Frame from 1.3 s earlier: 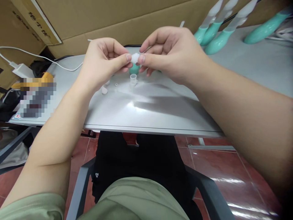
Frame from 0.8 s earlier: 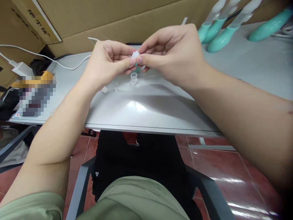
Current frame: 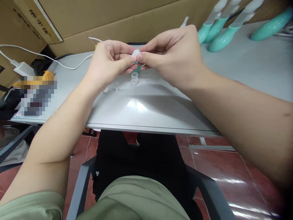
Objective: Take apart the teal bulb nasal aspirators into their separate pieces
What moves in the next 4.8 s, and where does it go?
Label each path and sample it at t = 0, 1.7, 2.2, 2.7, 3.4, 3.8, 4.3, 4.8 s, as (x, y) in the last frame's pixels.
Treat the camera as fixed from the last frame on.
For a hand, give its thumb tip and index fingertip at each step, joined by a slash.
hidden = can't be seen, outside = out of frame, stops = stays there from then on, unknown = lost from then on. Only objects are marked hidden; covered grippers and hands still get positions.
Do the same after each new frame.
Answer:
white silicone nozzle tip: (136, 54) (133, 91) stops
teal aspirator bulb: hidden (167, 58) (167, 58) (167, 45) (165, 42) (165, 42) (162, 43) (157, 46)
white silicone nozzle tip: hidden (180, 28) (189, 19) hidden (215, 6) (209, 10) (208, 8) (193, 30)
clear plastic connector chamber: hidden (174, 42) (177, 41) (197, 16) (192, 24) (189, 28) hidden (198, 40)
left hand: (145, 58)/(142, 53) (136, 75)/(137, 74) (147, 55)/(152, 45) (174, 40)/(165, 52) (172, 43)/(167, 57) (172, 43)/(162, 57) (171, 40)/(170, 50) (167, 51)/(165, 33)

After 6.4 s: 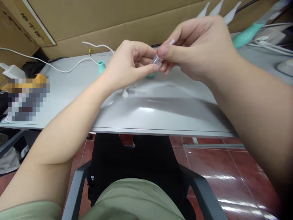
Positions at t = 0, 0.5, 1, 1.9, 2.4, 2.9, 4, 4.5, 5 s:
white silicone nozzle tip: (168, 45) (168, 65) (157, 95) (157, 95) (157, 95) (157, 95) (157, 95) (157, 95) (156, 78)
clear plastic connector chamber: (158, 61) (148, 60) (150, 67) (152, 63) (155, 67) (155, 67) (150, 74) (149, 81) (149, 81)
small clear inner tube: hidden hidden hidden (157, 61) (159, 64) (161, 64) (157, 81) (155, 85) (156, 85)
left hand: (163, 68)/(163, 65) (151, 67)/(152, 63) (153, 74)/(150, 68) (158, 70)/(155, 63) (160, 74)/(156, 66) (163, 76)/(158, 67) (151, 80)/(150, 75) (149, 85)/(149, 76) unknown
right hand: (155, 57)/(166, 52) (165, 62)/(167, 61) (157, 100)/(155, 92) (156, 64)/(159, 63) (160, 67)/(162, 67) (162, 65)/(165, 67) (162, 82)/(158, 78) (160, 84)/(157, 82) (160, 69)/(158, 69)

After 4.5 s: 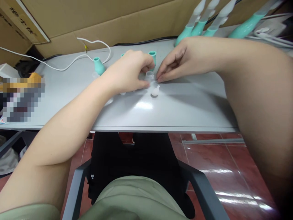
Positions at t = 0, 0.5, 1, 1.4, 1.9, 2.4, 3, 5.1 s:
white silicone nozzle tip: (155, 91) (155, 74) (155, 46) (154, 46) (153, 44) (153, 42) (152, 40) hidden
right hand: (161, 81)/(158, 78) (161, 64)/(159, 65) (158, 52)/(154, 42) (153, 55)/(158, 44) (148, 56)/(157, 46) (152, 47)/(155, 36) (151, 44)/(154, 42) (168, 87)/(161, 85)

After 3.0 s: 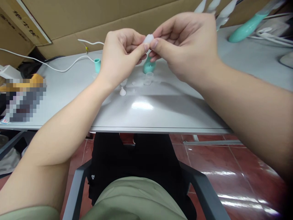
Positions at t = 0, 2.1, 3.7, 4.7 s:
white silicone nozzle tip: (149, 40) hidden hidden (144, 91)
white silicone nozzle tip: hidden hidden (97, 85) (103, 53)
left hand: (178, 5)/(164, 23) (141, 90)/(151, 91) (97, 90)/(95, 86) (104, 59)/(102, 56)
right hand: (148, 44)/(151, 42) (167, 87)/(160, 86) (111, 84)/(108, 90) (109, 55)/(105, 55)

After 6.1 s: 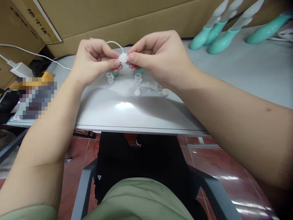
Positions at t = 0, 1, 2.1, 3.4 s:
white silicone nozzle tip: (123, 58) (124, 54) (124, 59) (113, 76)
left hand: (120, 67)/(119, 59) (130, 47)/(127, 47) (118, 69)/(118, 59) (110, 28)/(133, 44)
right hand: (126, 56)/(127, 58) (125, 56)/(126, 54) (127, 60)/(131, 59) (123, 70)/(117, 74)

